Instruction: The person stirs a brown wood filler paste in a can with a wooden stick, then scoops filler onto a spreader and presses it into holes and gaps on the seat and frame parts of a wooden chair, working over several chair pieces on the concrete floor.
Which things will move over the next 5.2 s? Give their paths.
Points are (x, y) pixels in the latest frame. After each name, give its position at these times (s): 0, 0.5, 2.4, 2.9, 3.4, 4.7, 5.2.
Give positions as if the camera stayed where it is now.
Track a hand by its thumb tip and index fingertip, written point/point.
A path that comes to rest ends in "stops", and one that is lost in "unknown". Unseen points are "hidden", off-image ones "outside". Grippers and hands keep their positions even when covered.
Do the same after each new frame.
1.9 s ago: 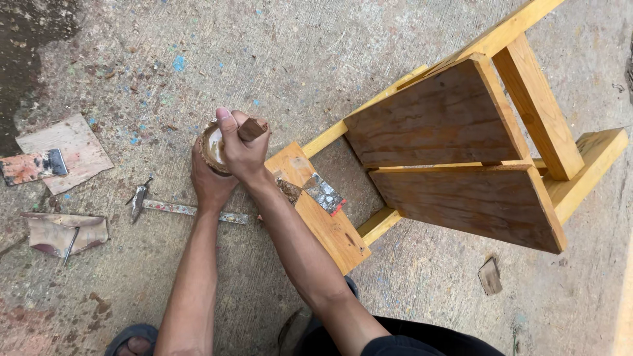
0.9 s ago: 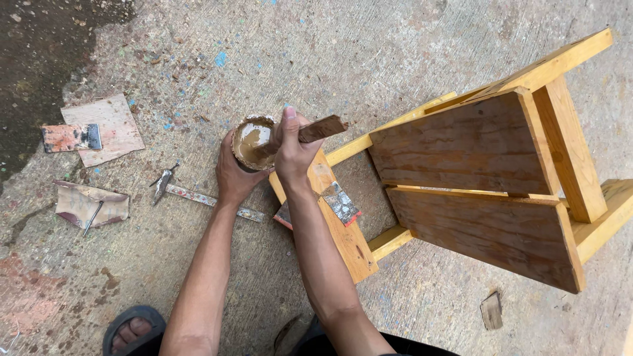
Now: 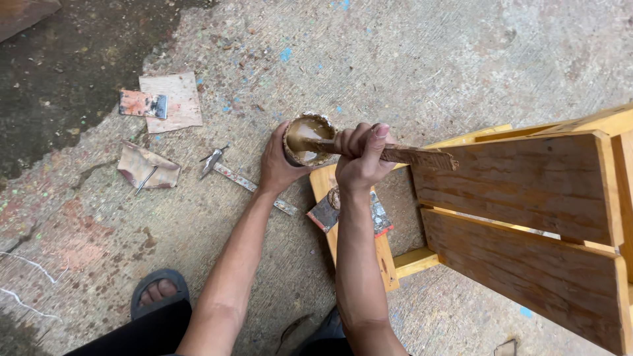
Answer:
can of brown wood filler: (310, 139) (313, 141) hidden hidden (283, 131) (271, 128) (279, 132)
wooden stirring stick: (376, 150) (358, 142) hidden hidden (299, 115) (315, 133) (320, 136)

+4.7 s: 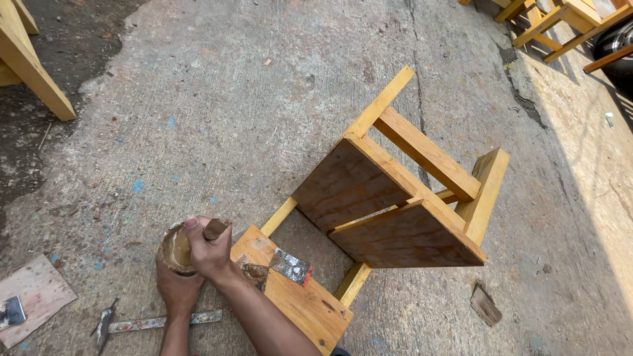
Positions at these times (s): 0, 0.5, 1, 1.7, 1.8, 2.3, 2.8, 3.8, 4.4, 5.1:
can of brown wood filler: (178, 249) (190, 247) (188, 245) (194, 248) (199, 245) (219, 237) (227, 232) stops
wooden stirring stick: (210, 232) (219, 231) (215, 239) (216, 234) (227, 230) (255, 216) (269, 201) (244, 209) (265, 190) (267, 190)
left hand: (213, 260)/(172, 241) (218, 262)/(169, 245) (217, 261)/(172, 243) (225, 259)/(176, 242) (225, 260)/(176, 242) (241, 253)/(188, 236) (248, 250)/(194, 232) (252, 244)/(196, 228) stops
right hand: (190, 222)/(196, 246) (201, 217)/(207, 240) (195, 224)/(200, 247) (199, 220)/(210, 242) (204, 218)/(213, 240) (247, 196)/(252, 217) (262, 185)/(268, 206) (238, 189)/(249, 209) (252, 174)/(260, 195) (246, 177)/(254, 199)

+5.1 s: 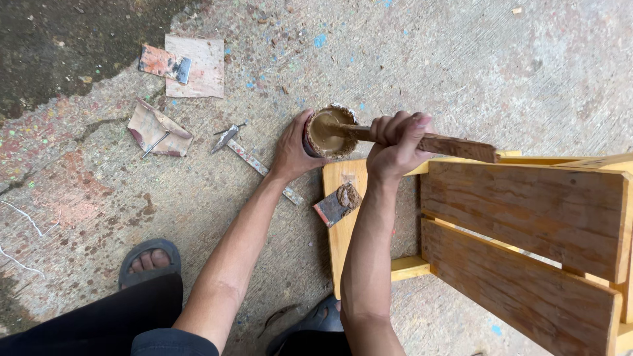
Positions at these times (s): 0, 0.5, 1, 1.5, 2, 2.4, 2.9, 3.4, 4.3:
wooden stirring stick: (410, 140) (391, 135) (383, 141) (400, 153) (382, 135) (384, 136) (386, 142) (375, 130) (382, 141)
right hand: (408, 114)/(389, 136) (402, 114)/(384, 137) (396, 122)/(378, 141) (403, 125)/(383, 146) (404, 119)/(384, 137) (398, 119)/(377, 140) (402, 122)/(383, 144) (384, 114)/(371, 133) (394, 122)/(380, 144)

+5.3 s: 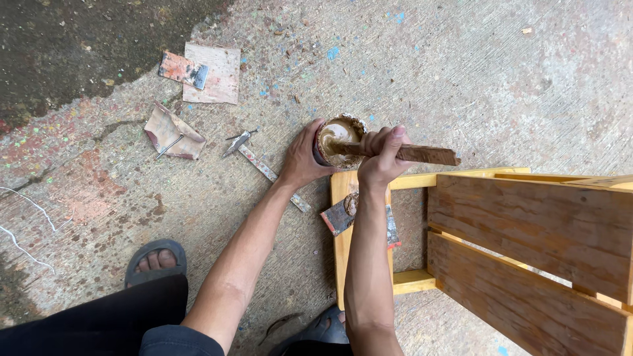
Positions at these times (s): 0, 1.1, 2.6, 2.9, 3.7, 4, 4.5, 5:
can of brown wood filler: (340, 142) (339, 143) (340, 142) (341, 143) (345, 144) (343, 141) (335, 142) (326, 142)
wooden stirring stick: (393, 151) (393, 154) (448, 177) (410, 151) (398, 152) (387, 144) (375, 150) (392, 152)
left hand: (342, 172)/(321, 118) (341, 172)/(319, 118) (341, 173)/(321, 119) (341, 174)/(321, 119) (345, 168)/(324, 120) (345, 165)/(324, 114) (337, 170)/(316, 117) (327, 170)/(308, 118)
right hand: (412, 137)/(394, 156) (409, 137)/(389, 157) (463, 159)/(434, 179) (418, 130)/(399, 150) (408, 131)/(395, 151) (397, 126)/(383, 146) (386, 131)/(373, 151) (391, 125)/(375, 147)

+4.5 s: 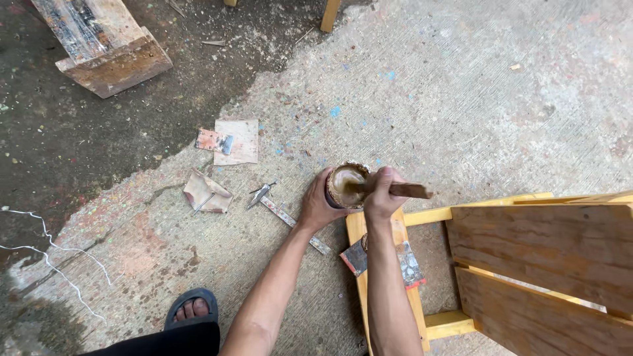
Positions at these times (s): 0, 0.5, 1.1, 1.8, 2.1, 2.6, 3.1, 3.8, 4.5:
can of brown wood filler: (349, 186) (341, 187) (336, 187) (342, 188) (336, 187) (347, 187) stops
wooden stirring stick: (388, 188) (405, 187) (384, 185) (391, 192) (373, 185) (401, 189) (403, 178) (394, 189) (412, 183)
right hand: (396, 169)/(386, 189) (399, 163)/(388, 185) (381, 160)/(370, 183) (385, 171)/(375, 197) (362, 165)/(358, 190) (397, 165)/(387, 188) (402, 157)/(389, 180) (395, 162)/(383, 185) (415, 161)/(401, 182)

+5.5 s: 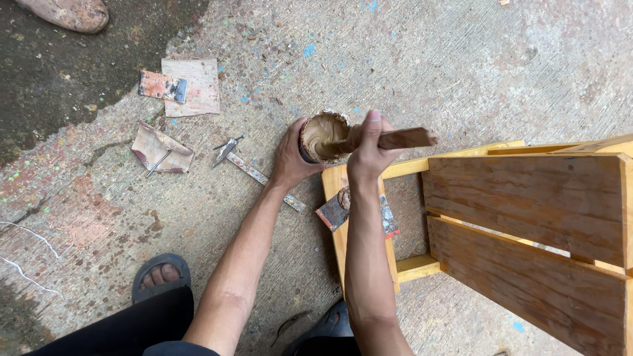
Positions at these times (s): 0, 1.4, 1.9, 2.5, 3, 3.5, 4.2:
can of brown wood filler: (324, 138) (326, 138) (326, 137) (326, 139) (325, 134) (307, 133) (314, 134)
wooden stirring stick: (379, 141) (382, 135) (387, 134) (379, 143) (387, 130) (392, 130) (366, 147)
left hand: (329, 167)/(303, 118) (333, 166)/(304, 116) (331, 166)/(304, 116) (333, 166)/(302, 116) (329, 162)/(304, 111) (311, 162)/(285, 110) (317, 164)/(291, 109)
right hand: (370, 118)/(359, 143) (385, 108)/(374, 135) (393, 108)/(381, 135) (391, 116)/(377, 137) (383, 108)/(371, 131) (391, 106)/(380, 132) (355, 120)/(342, 142)

